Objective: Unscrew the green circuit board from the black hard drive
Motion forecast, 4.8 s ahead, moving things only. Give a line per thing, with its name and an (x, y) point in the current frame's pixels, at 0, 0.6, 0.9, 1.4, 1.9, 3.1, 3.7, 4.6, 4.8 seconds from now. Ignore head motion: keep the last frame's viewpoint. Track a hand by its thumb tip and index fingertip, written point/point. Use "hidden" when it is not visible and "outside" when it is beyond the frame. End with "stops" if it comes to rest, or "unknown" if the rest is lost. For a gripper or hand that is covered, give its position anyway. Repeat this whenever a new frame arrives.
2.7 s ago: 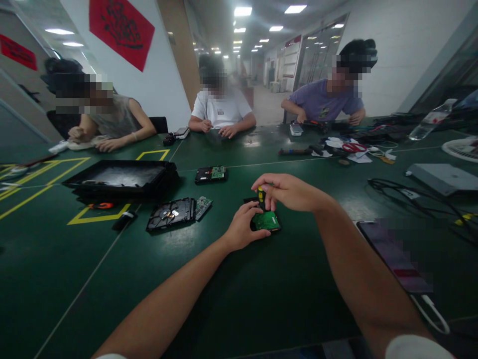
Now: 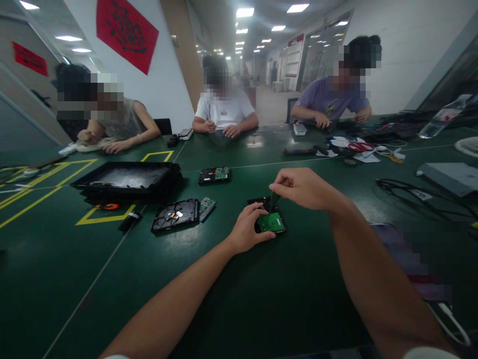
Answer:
right hand: (271, 187)/(276, 191) (272, 186)/(266, 192) (272, 187)/(275, 191) (269, 188)/(262, 195) (271, 187)/(268, 189) (274, 186)/(267, 187) (275, 185)/(267, 188) (276, 185)/(268, 180) (273, 184)/(270, 181)

